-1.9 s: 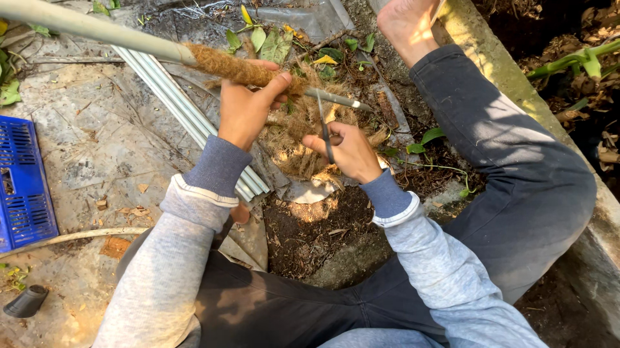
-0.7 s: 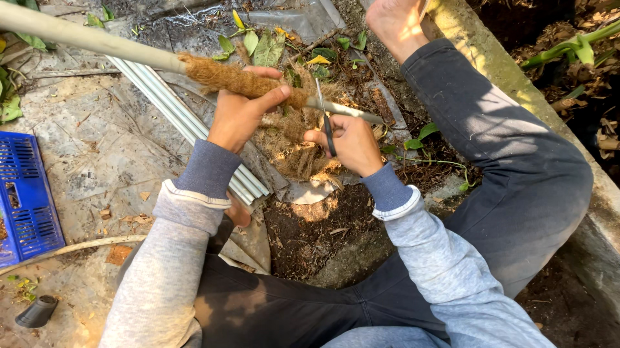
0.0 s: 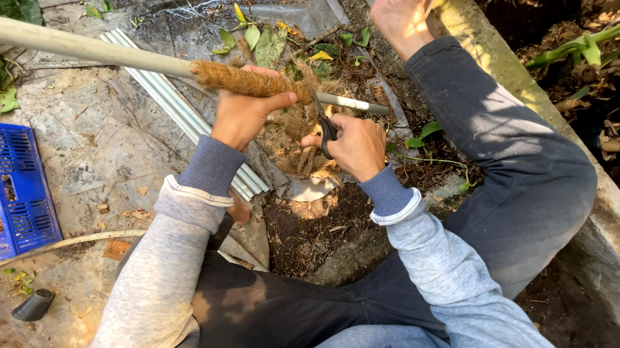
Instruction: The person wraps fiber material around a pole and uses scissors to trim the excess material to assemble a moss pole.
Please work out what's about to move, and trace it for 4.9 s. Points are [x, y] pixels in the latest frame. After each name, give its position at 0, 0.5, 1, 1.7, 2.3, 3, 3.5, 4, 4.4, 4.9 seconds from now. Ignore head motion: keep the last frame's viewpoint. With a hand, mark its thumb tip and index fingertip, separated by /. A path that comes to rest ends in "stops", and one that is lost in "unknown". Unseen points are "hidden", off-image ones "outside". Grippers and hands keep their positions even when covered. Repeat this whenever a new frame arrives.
fiber-wrapped pole: [235, 79] [233, 75] [236, 69] [237, 69] [243, 61] [265, 69] [268, 66] [244, 74] [226, 73] [229, 71]
black-handled scissors: [323, 122] [324, 125] [323, 119] [318, 126] [320, 129] [322, 130] [325, 129] [341, 122] [347, 114] [354, 106]
left hand: [293, 98]/[277, 82] [288, 99]/[277, 76] [294, 95]/[280, 78] [289, 98]/[278, 74] [291, 91]/[276, 68] [302, 99]/[289, 72] [298, 101]/[285, 74] [268, 92]/[244, 62] [253, 89]/[213, 59] [245, 83]/[227, 76]
right hand: [301, 142]/[332, 143] [302, 141]/[332, 141] [303, 140]/[329, 138] [295, 147]/[329, 147] [295, 147]/[327, 146] [303, 145]/[322, 151] [310, 144]/[321, 147] [324, 135]/[331, 134] [304, 151]/[307, 131] [341, 123]/[344, 107]

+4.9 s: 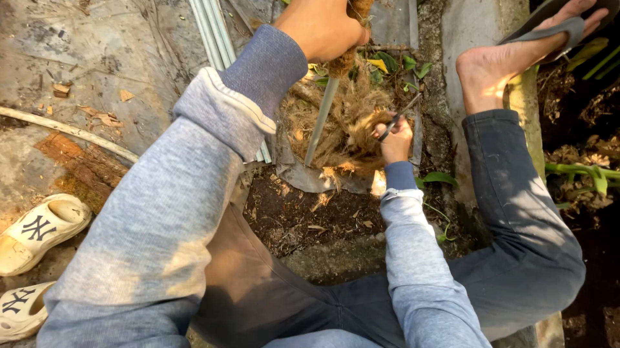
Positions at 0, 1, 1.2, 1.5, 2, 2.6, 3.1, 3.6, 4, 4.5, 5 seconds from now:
fiber-wrapped pole: [356, 17] [407, 87] [400, 79] [403, 85] [401, 88] [396, 85] [400, 94] [394, 91] [391, 89] stops
black-handled scissors: [396, 119] [473, 114] [478, 115] [469, 115] [469, 114] [462, 114] [459, 114] [467, 114] [460, 112] [458, 114] [484, 122]
clump of brown coconut fiber: [368, 130] [425, 110] [424, 103] [425, 111] [422, 106] [417, 109] [418, 112] [414, 113] [414, 109] [413, 110] [422, 113]
left hand: [365, 38]/[348, 20] [417, 122]/[410, 106] [410, 111]/[409, 94] [409, 115]/[405, 101] [412, 117]/[409, 103] [405, 116]/[397, 105] [414, 124]/[406, 111] [403, 115]/[391, 107] [403, 114]/[391, 107] [400, 114]/[391, 105] [399, 111]/[392, 102]
right hand: [377, 127]/[386, 115] [435, 119]/[443, 101] [433, 119]/[445, 103] [426, 118]/[441, 104] [423, 116]/[444, 98] [424, 118]/[441, 104] [421, 120]/[437, 105] [429, 117]/[445, 109] [424, 117]/[439, 106] [419, 118]/[436, 107] [446, 115]/[460, 108]

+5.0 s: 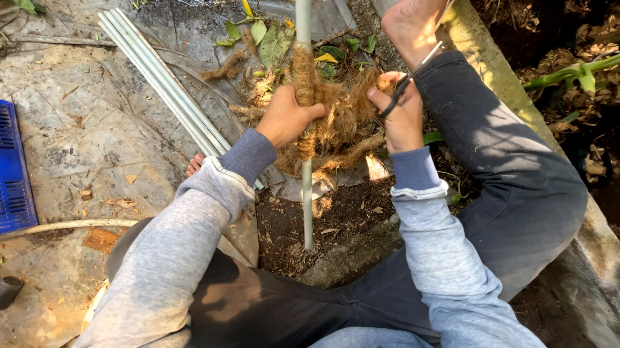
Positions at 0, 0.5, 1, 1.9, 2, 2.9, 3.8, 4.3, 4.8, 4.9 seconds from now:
fiber-wrapped pole: [305, 95] [310, 96] [310, 96] [297, 86] [300, 84] [282, 63] [323, 49] [320, 106] [311, 50] [309, 38]
black-handled scissors: [404, 83] [378, 86] [383, 88] [364, 101] [367, 98] [325, 114] [349, 110] hidden hidden hidden
clump of brown coconut fiber: [346, 102] [338, 103] [339, 106] [320, 116] [321, 115] hidden hidden hidden hidden hidden
left hand: [323, 110]/[317, 104] [327, 112]/[325, 101] [327, 112]/[323, 107] [318, 87]/[310, 95] [319, 85]/[310, 96] outside/[403, 338] unknown
right hand: [366, 94]/[378, 81] [341, 106]/[352, 89] [344, 105]/[358, 91] [339, 118]/[358, 100] [336, 120]/[352, 104] [307, 133]/[311, 110] [331, 123]/[337, 103] [302, 94]/[305, 72] [308, 116]/[309, 92] [318, 132]/[320, 108]

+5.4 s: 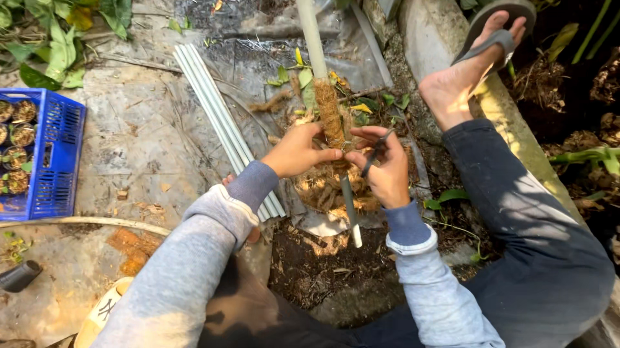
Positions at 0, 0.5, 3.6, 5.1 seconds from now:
fiber-wrapped pole: [331, 121] [308, 112] [329, 86] [318, 75]
black-handled scissors: [378, 147] [393, 142] hidden [345, 165]
left hand: [339, 156]/[335, 139] [319, 138]/[313, 131] [342, 94]/[331, 74] [335, 110]/[323, 97]
right hand: [351, 155]/[363, 135] [374, 152]/[380, 141] [341, 148]/[334, 156] [333, 178]/[338, 183]

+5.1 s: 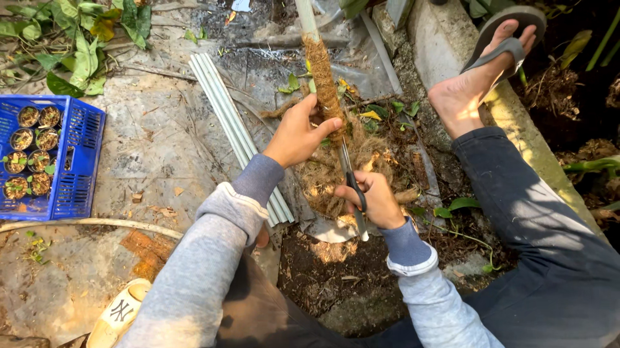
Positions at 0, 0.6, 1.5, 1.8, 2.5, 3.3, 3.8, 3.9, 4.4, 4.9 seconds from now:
fiber-wrapped pole: [325, 85] [323, 93] [324, 95] [328, 100] [342, 90] [341, 85] [334, 91] [332, 88] [355, 112] [350, 117]
black-handled scissors: [350, 177] [353, 181] [358, 180] [360, 179] [369, 176] [360, 178] [355, 178] [356, 180] [379, 170] [394, 154]
left hand: [340, 122]/[329, 107] [339, 127]/[330, 114] [338, 126]/[331, 111] [346, 136]/[335, 119] [350, 148]/[341, 138] [344, 144]/[335, 137] [339, 132]/[340, 132] [336, 128]/[337, 126] [359, 155]/[354, 150] [358, 152]/[349, 157]
right hand: [337, 190]/[342, 195] [338, 193]/[355, 194] [357, 188]/[349, 200] [348, 194]/[355, 200] [379, 191]/[364, 201] [347, 191]/[348, 198] [341, 194]/[344, 198] [343, 196]/[347, 197] [358, 170]/[372, 156] [367, 164]/[375, 157]

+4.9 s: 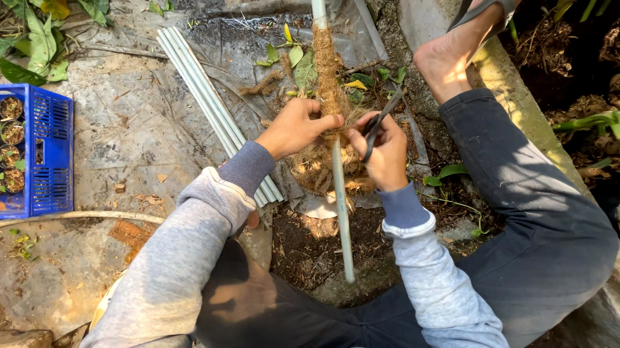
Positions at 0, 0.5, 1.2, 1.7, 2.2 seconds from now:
fiber-wrapped pole: [328, 82] [309, 58] [311, 60] stops
black-handled scissors: [379, 120] [347, 146] stops
left hand: [340, 121]/[331, 127] [321, 93]/[317, 101] [325, 91]/[316, 105] [324, 93]/[325, 101] [322, 90]/[319, 103]
right hand: [350, 134]/[359, 125] [335, 168]/[340, 166] [327, 171]/[345, 165] [325, 164]/[343, 155] [357, 160]/[342, 171]

